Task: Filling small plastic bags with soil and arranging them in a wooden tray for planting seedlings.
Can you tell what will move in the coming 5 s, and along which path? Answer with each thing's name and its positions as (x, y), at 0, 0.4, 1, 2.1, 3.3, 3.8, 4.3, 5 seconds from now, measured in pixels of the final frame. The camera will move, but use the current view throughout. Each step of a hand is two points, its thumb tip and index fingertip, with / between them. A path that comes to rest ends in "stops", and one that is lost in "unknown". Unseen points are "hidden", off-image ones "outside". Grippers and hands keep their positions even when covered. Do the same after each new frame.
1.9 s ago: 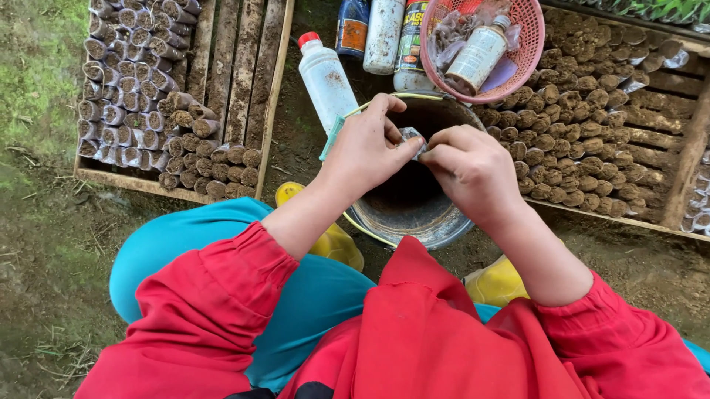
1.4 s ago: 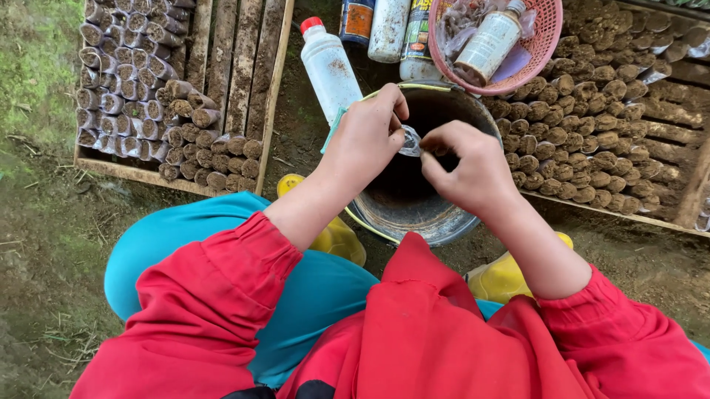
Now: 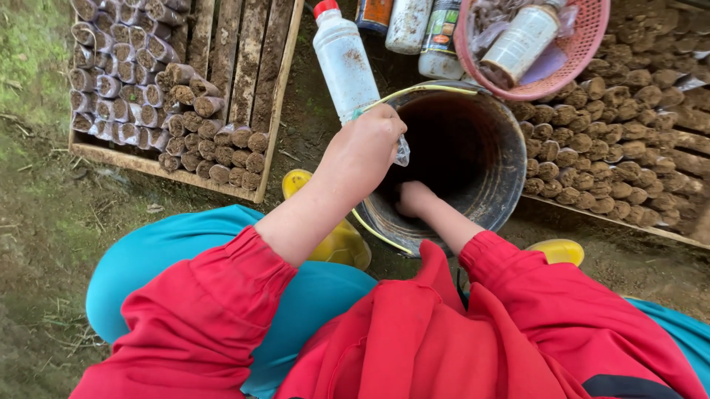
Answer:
small plastic seedling bag: (402, 151) (396, 167) (404, 170) (410, 159) (409, 144) (402, 146) (399, 150) (404, 154)
left hand: (391, 138)/(394, 142) (386, 154)/(390, 155) (394, 153)/(399, 159) (401, 157)/(409, 150) (395, 156)/(409, 147) (390, 155)/(405, 134) (385, 157)/(404, 134) (391, 154)/(402, 149)
right hand: (397, 205)/(401, 199) (413, 192)/(408, 180) (422, 161)/(424, 143) (416, 168)/(417, 145) (426, 145)/(429, 143) (423, 176)/(430, 174) (388, 201)/(389, 198) (418, 153)/(415, 135)

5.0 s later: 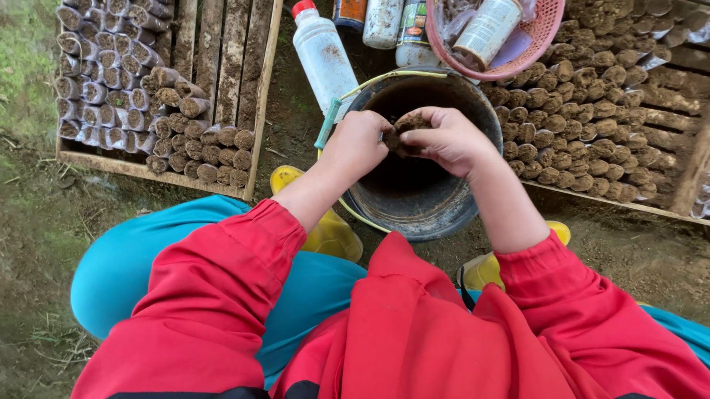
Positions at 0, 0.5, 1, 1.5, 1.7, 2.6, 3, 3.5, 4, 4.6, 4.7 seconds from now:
small plastic seedling bag: (392, 140) (398, 141) (398, 138) (401, 134) (402, 129) (392, 129) (394, 122) (399, 133) stops
left hand: (380, 140)/(390, 136) (385, 143)/(390, 149) (391, 143)/(406, 121) (396, 138)/(413, 114) (395, 146)/(407, 100) (390, 140)/(399, 114) (403, 140)/(407, 107) (402, 151)/(405, 122) (399, 155)/(404, 129) stops
right hand: (405, 138)/(401, 122) (399, 152)/(399, 128) (410, 137)/(416, 120) (414, 131)/(412, 120) (412, 133)/(407, 118) (390, 173)/(398, 159) (392, 201)/(373, 189) (415, 183)/(397, 170) (426, 143)/(421, 119) (416, 148)/(401, 123) (416, 145)/(400, 113)

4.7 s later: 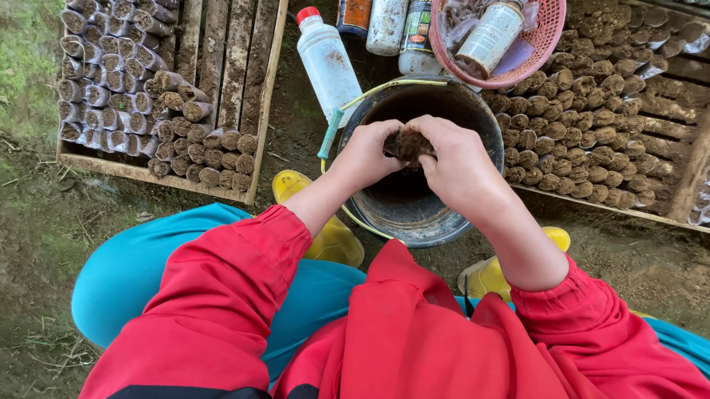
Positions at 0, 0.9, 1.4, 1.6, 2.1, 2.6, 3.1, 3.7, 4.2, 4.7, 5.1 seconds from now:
small plastic seedling bag: (399, 145) (396, 142) (395, 144) (396, 144) (397, 148) (392, 143) (399, 143) (400, 144) (400, 161) (476, 145) outside
left hand: (402, 159)/(408, 138) (405, 160)/(410, 130) (400, 161)/(406, 133) (402, 164)/(404, 135) (403, 165)/(406, 138) (397, 162)/(395, 136) (402, 160)/(401, 139) (409, 160)/(403, 130) (407, 180)/(413, 124) (394, 173)/(417, 142) (440, 146)/(427, 158)
right hand: (419, 152)/(404, 121) (417, 156)/(407, 153) (456, 140)/(427, 141) (425, 173)/(426, 171) (376, 203)/(370, 192) (408, 155)/(405, 143) (421, 148)/(408, 123) (447, 156)/(406, 107) (412, 172)/(397, 146) (478, 166)/(477, 158) outside/(707, 170)

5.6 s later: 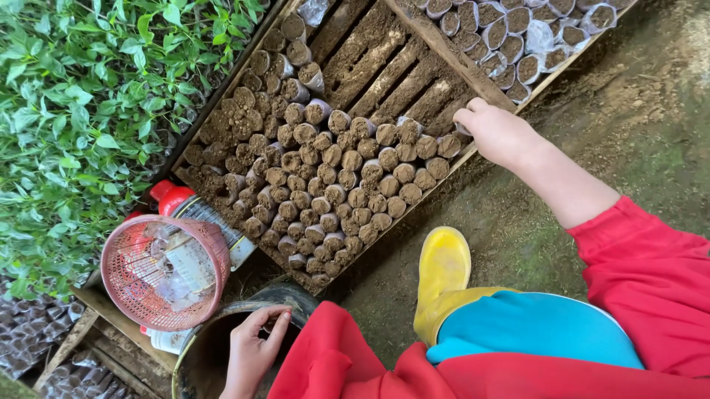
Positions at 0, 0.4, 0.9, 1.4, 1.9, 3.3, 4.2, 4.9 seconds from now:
small plastic seedling bag: (464, 130) (456, 146) (457, 149) (441, 147) stops
left hand: (286, 319)/(288, 311) (291, 319)/(292, 309) (285, 322)/(286, 311) (262, 339)/(250, 327) outside outside/(225, 387) outside outside
right hand: (484, 131)/(462, 126) (484, 153)/(464, 143) (489, 150)/(453, 139) (445, 128)/(449, 131) (236, 322)/(274, 334) (234, 232)/(226, 226) (199, 396)/(178, 391) outside

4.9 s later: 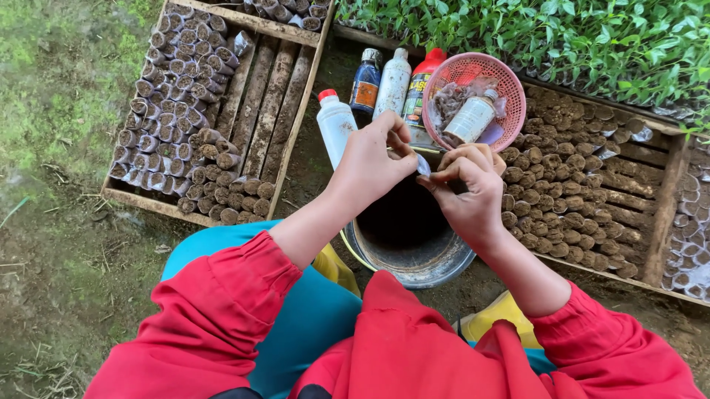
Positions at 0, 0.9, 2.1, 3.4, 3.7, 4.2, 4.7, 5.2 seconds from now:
small plastic seedling bag: (423, 166) (415, 144) (408, 149) (408, 206) (410, 207) (410, 212) stops
left hand: (409, 156)/(408, 143) (399, 151)/(404, 140) (390, 158)/(391, 154) (393, 198)/(395, 202) (396, 198)/(397, 198) (397, 216)/(402, 206) (402, 223)/(407, 210) (403, 219)/(409, 219)
right hand: (417, 175)/(433, 177) (404, 215)/(407, 219) (385, 241)/(387, 241) (421, 217)/(420, 195) (419, 221)/(418, 196) (415, 231)/(412, 202) (429, 234)/(414, 206) (428, 219)/(421, 217)

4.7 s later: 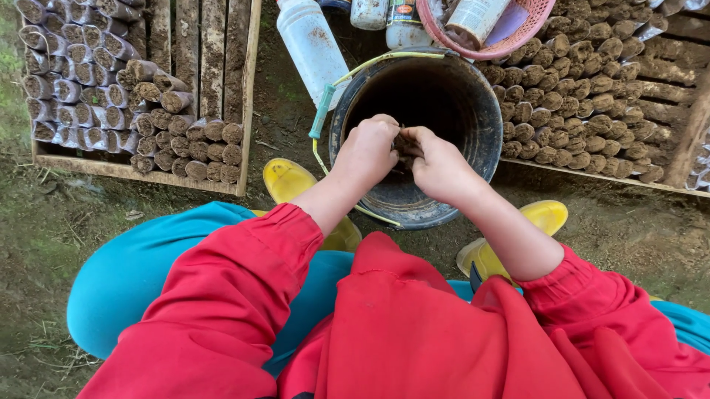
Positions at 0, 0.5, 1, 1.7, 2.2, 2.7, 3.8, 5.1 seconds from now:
small plastic seedling bag: (398, 145) (396, 144) (397, 145) (395, 145) (393, 148) (390, 133) (386, 120) (388, 133)
left hand: (391, 153)/(396, 137) (391, 149)/(398, 148) (391, 150)/(401, 137) (395, 151)/(403, 137) (399, 155)/(410, 138) (397, 140)/(408, 120) (379, 129)/(389, 108) (385, 143)/(395, 120)
right hand: (422, 163)/(403, 132) (420, 145)/(412, 144) (427, 158)/(416, 144) (396, 144)/(405, 148) (398, 152)/(409, 153) (413, 142)/(412, 136) (358, 176)/(358, 171) (407, 150)/(400, 122)

